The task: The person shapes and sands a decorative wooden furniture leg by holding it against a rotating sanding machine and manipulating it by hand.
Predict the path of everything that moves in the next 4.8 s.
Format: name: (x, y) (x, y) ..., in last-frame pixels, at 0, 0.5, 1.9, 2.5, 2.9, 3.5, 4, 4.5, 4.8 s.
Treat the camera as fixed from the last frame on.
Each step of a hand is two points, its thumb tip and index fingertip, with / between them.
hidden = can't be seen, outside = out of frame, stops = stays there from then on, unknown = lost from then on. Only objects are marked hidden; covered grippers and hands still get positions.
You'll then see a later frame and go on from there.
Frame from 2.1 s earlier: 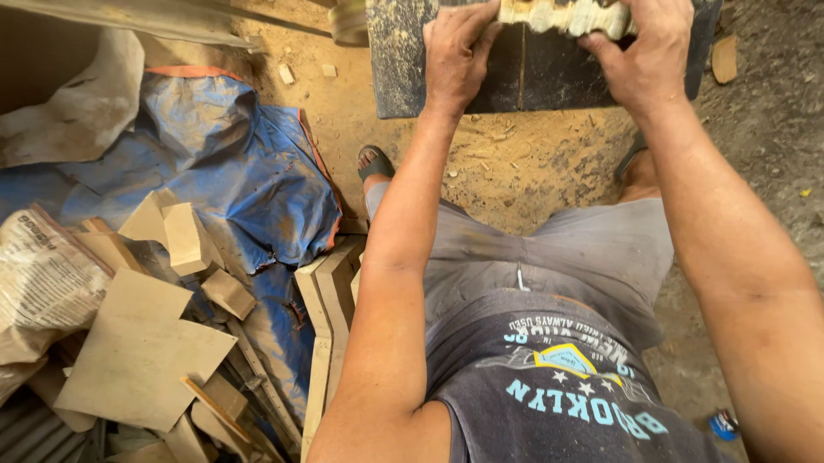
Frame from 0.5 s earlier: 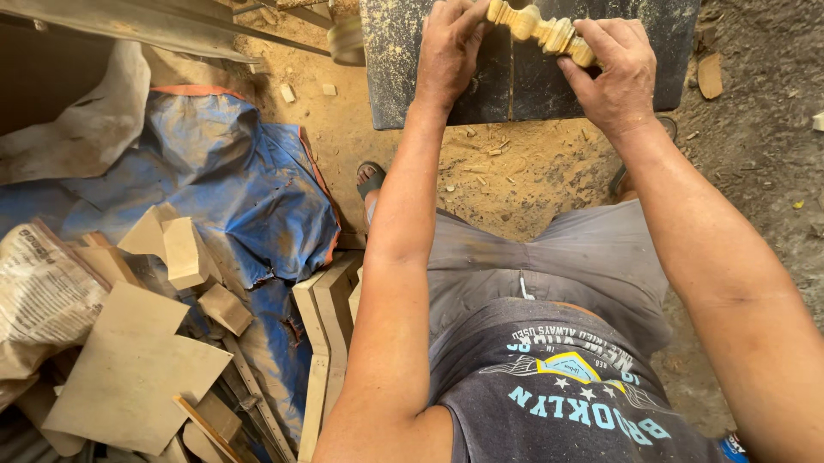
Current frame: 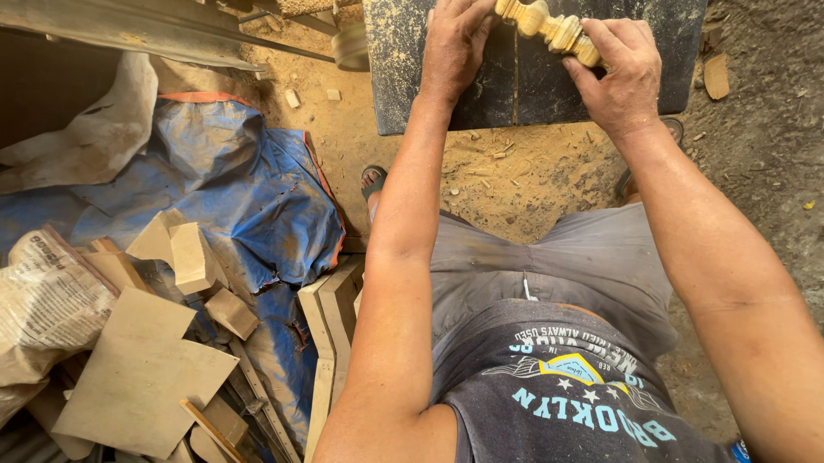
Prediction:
carved wooden furniture leg: (551, 27) (549, 24) (547, 5) (544, 4) (542, 33) (805, 156) (818, 266) (788, 320) (748, 315)
left hand: (493, 15)/outside (493, 17)/outside (488, 25)/(488, 11) (483, 27)/(483, 10) (468, 55)/(467, 27) (376, 266)/(368, 266) (421, 322)/(418, 310) (446, 346)/(437, 335) (453, 367)/(446, 359)
right hand: (574, 64)/(587, 31) (574, 62)/(588, 32) (598, 24)/outside (591, 21)/outside (577, 55)/(585, 21) (786, 205)/(782, 179) (804, 305)/(760, 294) (785, 349)/(728, 350) (770, 344)/(706, 332)

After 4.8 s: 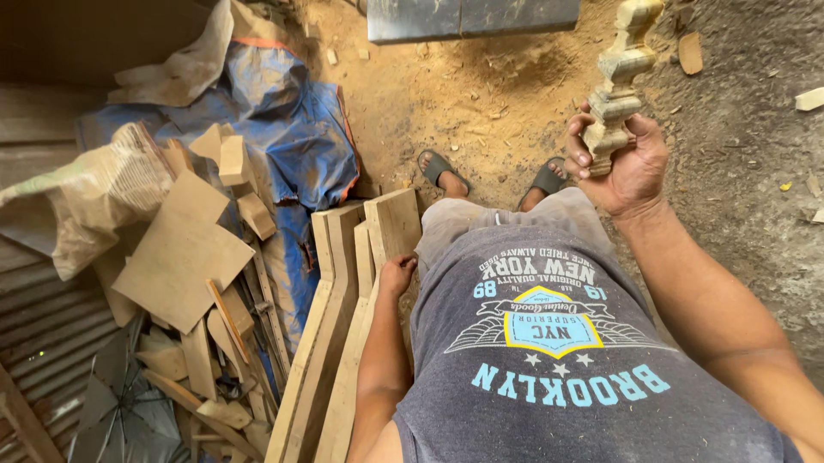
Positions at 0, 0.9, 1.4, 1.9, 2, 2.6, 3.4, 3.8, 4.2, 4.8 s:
carved wooden furniture leg: (618, 85) (528, 54) outside outside outside outside outside outside outside outside
left hand: (418, 258)/(414, 253) (541, 103)/(523, 71) (478, 8)/outside outside outside outside outside outside outside outside
right hand: (636, 111)/(590, 116) (534, 98)/(538, 63) outside outside outside outside outside outside outside outside

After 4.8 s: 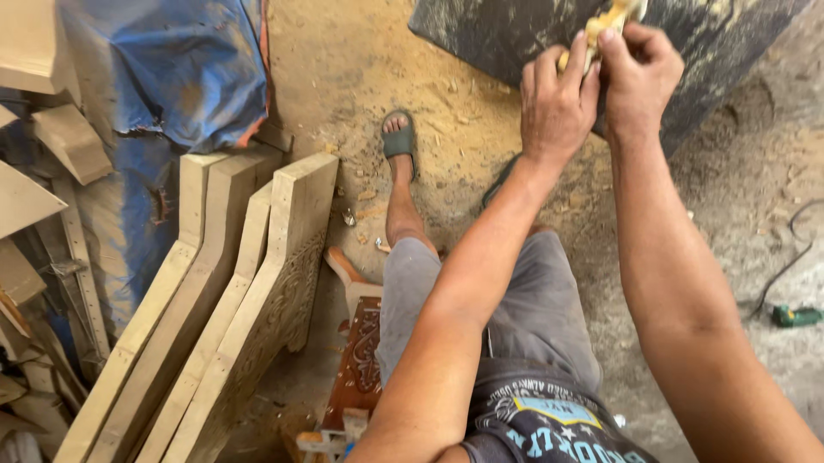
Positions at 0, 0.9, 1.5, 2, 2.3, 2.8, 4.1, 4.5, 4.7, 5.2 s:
carved wooden furniture leg: (605, 26) (592, 18) (596, 16) (586, 13) (583, 16) (588, 15) (635, 22) (644, 14) (645, 18) (644, 22)
left hand: (599, 67)/(581, 33) (606, 62)/(580, 32) (617, 68)/(579, 34) (615, 60)/(575, 32) (609, 59)/(572, 29) (600, 61)/(574, 22) (619, 57)/(639, 4) (618, 48)/outside (621, 46)/outside (635, 38)/(650, 12)
right hand: (607, 31)/(615, 27) (601, 17)/(608, 10) (600, 6)/outside (592, 6)/outside (592, 5)/outside (596, 5)/outside (669, 5)/(664, 6) (651, 19)/(665, 4) (656, 19)/(670, 7) (672, 16)/(672, 18)

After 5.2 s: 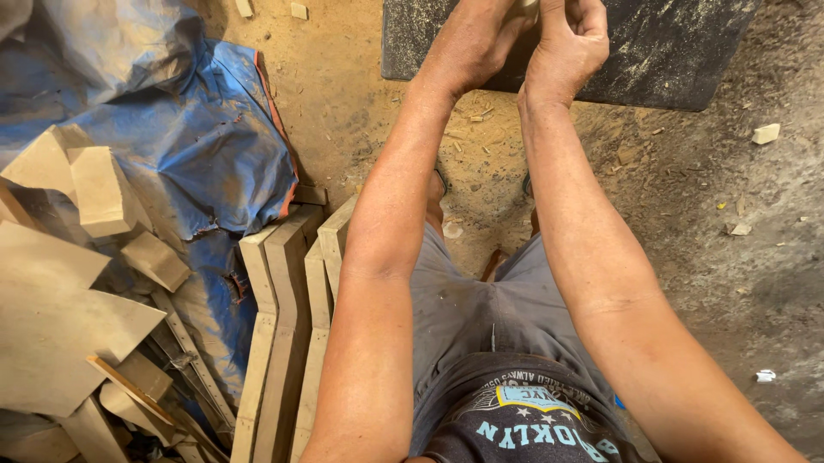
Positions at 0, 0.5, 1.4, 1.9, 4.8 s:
carved wooden furniture leg: (529, 5) (528, 6) (524, 6) (517, 10) outside

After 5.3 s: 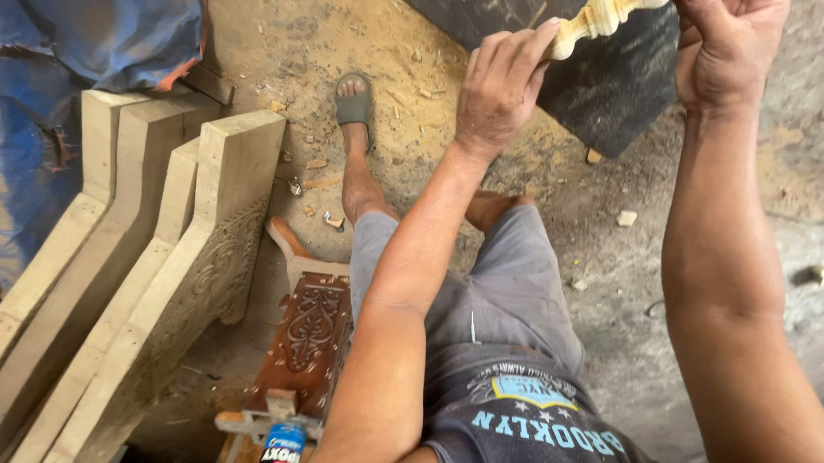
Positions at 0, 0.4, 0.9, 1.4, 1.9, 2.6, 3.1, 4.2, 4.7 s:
carved wooden furniture leg: (605, 14) (646, 125) (615, 95) (609, 51) (622, 25) (626, 20) (625, 13) stops
left hand: (549, 64)/(551, 22) (551, 145)/(581, 122) (554, 142)/(558, 108) (561, 93)/(580, 45) (576, 53)/(608, 9) (577, 47)/(608, 7) (578, 46)/(605, 4) (585, 58)/(599, 12) (594, 62)/(599, 16)

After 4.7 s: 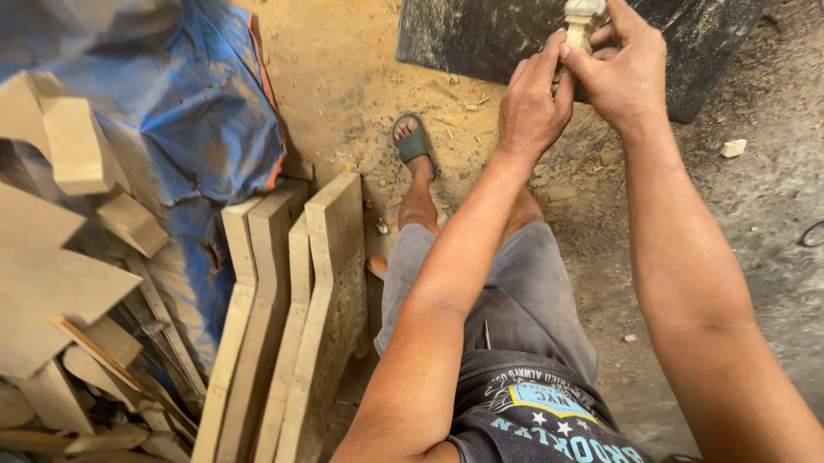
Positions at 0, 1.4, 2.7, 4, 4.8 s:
carved wooden furniture leg: (581, 15) outside outside outside outside
left hand: (574, 69)/(560, 31) (602, 46)/(570, 18) (591, 44)/(556, 15) (591, 31)/outside (603, 11)/outside
right hand: (566, 48)/(583, 5) (583, 37)/outside (565, 35)/outside (588, 8)/outside outside

